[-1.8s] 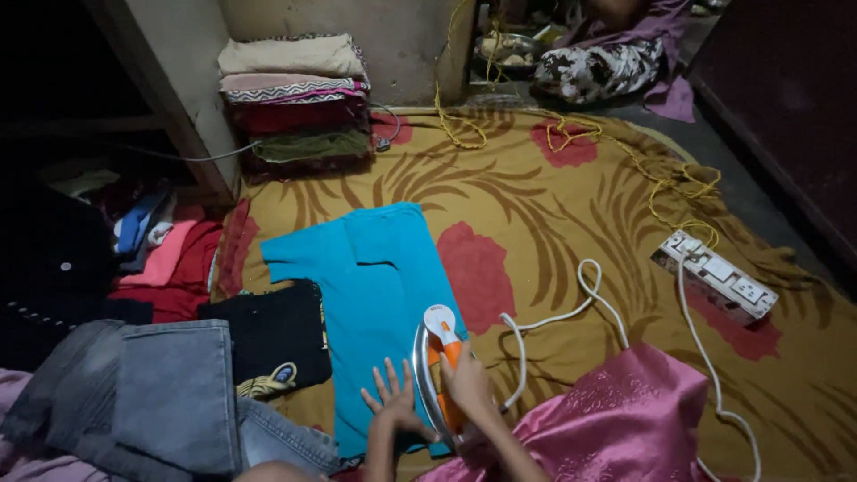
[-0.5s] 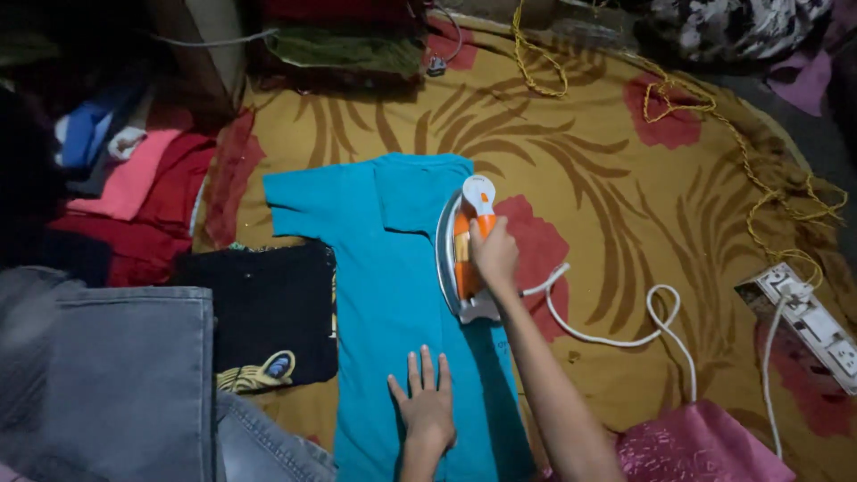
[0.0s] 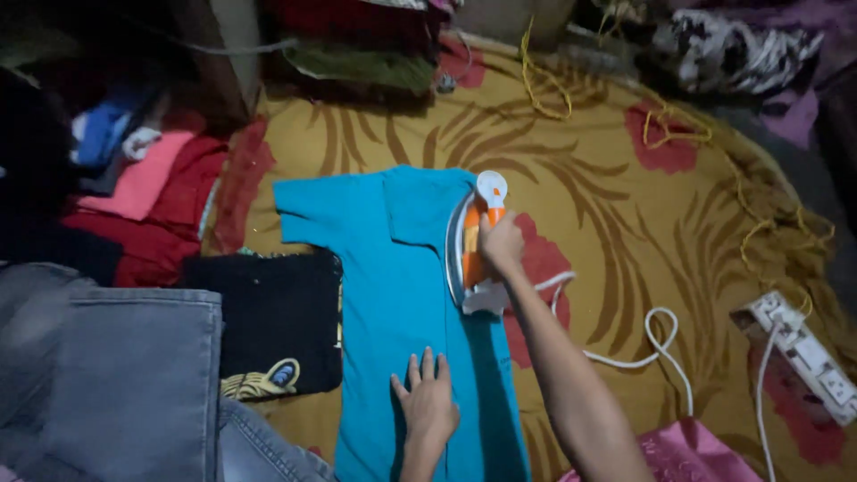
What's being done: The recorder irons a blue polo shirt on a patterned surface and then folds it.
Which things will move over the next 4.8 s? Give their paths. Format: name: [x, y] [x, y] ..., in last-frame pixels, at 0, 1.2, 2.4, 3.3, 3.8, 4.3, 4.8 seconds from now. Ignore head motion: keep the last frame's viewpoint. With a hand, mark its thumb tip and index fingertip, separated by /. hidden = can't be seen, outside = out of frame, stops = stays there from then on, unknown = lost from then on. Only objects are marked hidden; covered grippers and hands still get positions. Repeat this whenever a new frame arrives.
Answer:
orange and white iron: [478, 245] [488, 417] [487, 242] [485, 384] [494, 439] [491, 339] [479, 265]
blue polo shirt: [407, 311] [407, 311] [407, 311] [415, 309] [418, 312] [420, 302] [425, 322]
left hand: [452, 410]/[438, 357] [452, 388]/[454, 352] [453, 396]/[451, 378] [442, 369]/[439, 345] [440, 369]/[439, 359] [458, 395]/[445, 407] [471, 470]/[448, 480]
right hand: [482, 214]/[506, 217] [493, 411]/[517, 405] [493, 213]/[513, 220] [495, 360]/[518, 358] [503, 426]/[524, 421] [494, 314]/[515, 317] [485, 237]/[506, 244]

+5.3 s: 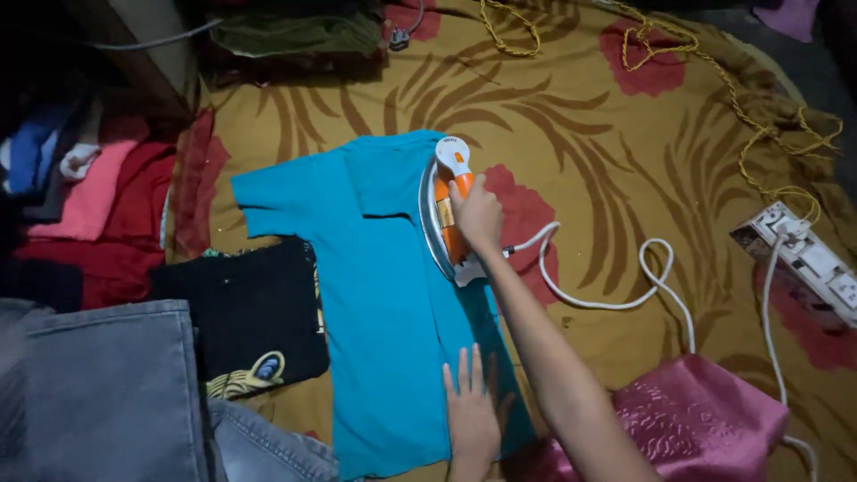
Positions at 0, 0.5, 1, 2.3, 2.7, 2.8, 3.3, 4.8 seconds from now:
left hand: [513, 395]/[489, 353] [495, 359]/[469, 322] [489, 397]/[456, 358] unknown

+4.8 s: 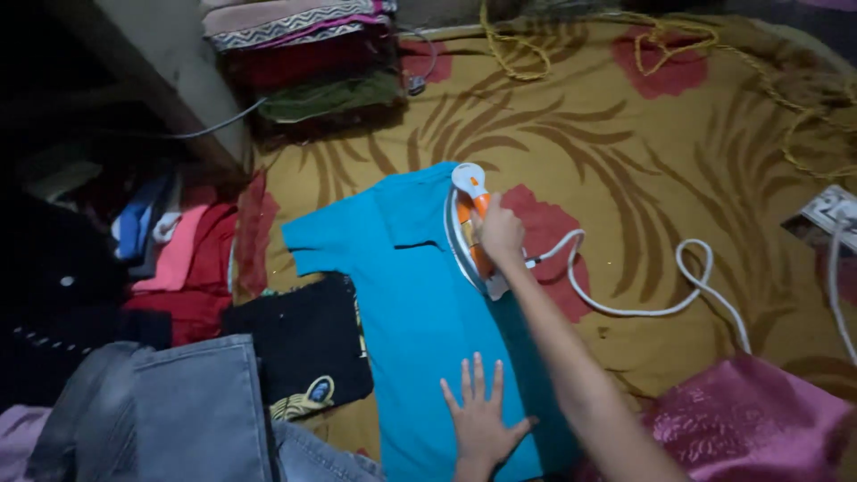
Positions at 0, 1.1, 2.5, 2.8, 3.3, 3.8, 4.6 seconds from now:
orange and white iron: [473, 232] [491, 330] [512, 394] [510, 387] [494, 336] [476, 267] [488, 215]
left hand: [538, 419]/[498, 360] [513, 415]/[466, 368] [512, 462]/[448, 372] [512, 464]/[450, 373] [518, 469]/[450, 379] [494, 434]/[462, 395] [501, 453]/[461, 385]
right hand: [473, 210]/[496, 204] [494, 303]/[512, 288] [513, 369]/[532, 345] [510, 362]/[529, 340] [499, 313]/[514, 297] [486, 248]/[502, 237] [507, 210]/[517, 194]

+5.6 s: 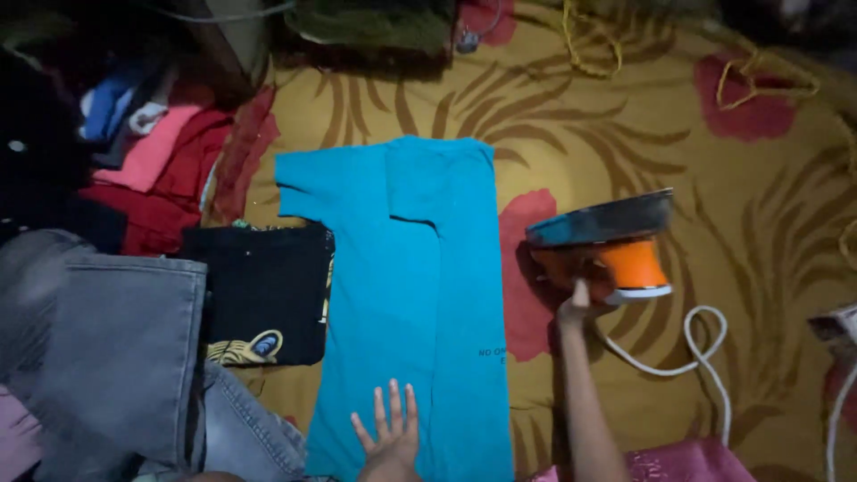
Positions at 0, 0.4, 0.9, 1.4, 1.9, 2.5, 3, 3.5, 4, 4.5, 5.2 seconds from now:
blue polo shirt: [412, 297] [412, 297] [412, 297] [412, 297] [412, 297] [428, 292] [438, 281] [435, 302] [441, 308] [435, 313] [457, 305]
left hand: [421, 461]/[410, 390] [421, 433]/[417, 383] [445, 476]/[427, 389] [443, 383]/[424, 360] [341, 204]/[281, 200] [363, 178]/[349, 177] [416, 193]/[401, 185] [385, 249]/[362, 226] [383, 295]/[357, 287] [380, 374]/[364, 349] [413, 404]/[410, 386]
right hand: [582, 277]/[617, 286] [576, 279]/[609, 276] [433, 313]/[458, 278] [424, 323]/[444, 286] [432, 319]/[451, 285] stops

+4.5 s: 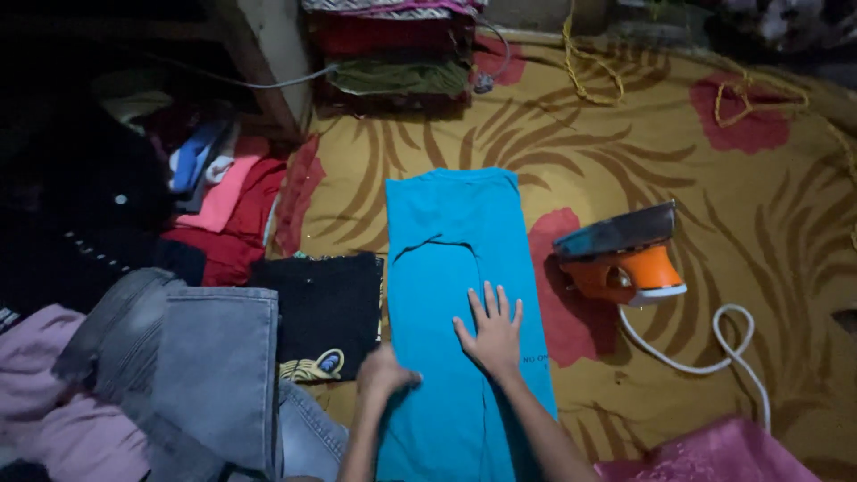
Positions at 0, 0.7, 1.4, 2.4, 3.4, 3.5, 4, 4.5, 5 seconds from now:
blue polo shirt: [463, 319] [487, 306] [490, 299] [480, 295] [491, 301] [489, 304] [487, 307] [480, 307] [480, 308]
left hand: [418, 375]/[401, 354] [449, 403]/[445, 386] [468, 434]/[468, 418] [457, 444]/[459, 437] [474, 392]/[433, 352] [472, 390]/[432, 352] [471, 393]/[429, 356] [475, 402]/[433, 367] [474, 401]/[433, 364]
right hand: [458, 319]/[473, 288] [458, 317]/[474, 287] [443, 373]/[464, 353] [458, 403]/[476, 402] [431, 212]/[443, 220] [446, 201]/[455, 206] [487, 200]/[497, 198] [467, 184]/[469, 195] [486, 198]/[501, 188]

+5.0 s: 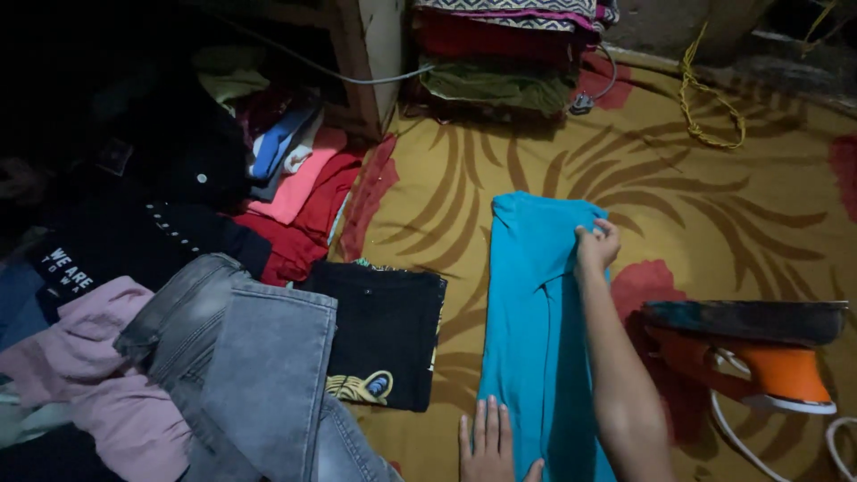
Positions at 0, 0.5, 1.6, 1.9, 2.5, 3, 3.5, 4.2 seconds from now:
blue polo shirt: [545, 341] [559, 338] [545, 325] [550, 316] [547, 312] [549, 317] [546, 317] [539, 320]
left hand: [539, 459]/[499, 407] [540, 456]/[502, 403] [535, 477]/[513, 447] outside/[503, 466] outside/[520, 481] outside/[520, 446] outside [561, 481]/[524, 427]
right hand: [575, 227]/[596, 218] [513, 264]/[520, 237] [511, 399]/[525, 402] [507, 442]/[526, 448] [515, 448]/[531, 461] outside [518, 481]/[524, 452] outside

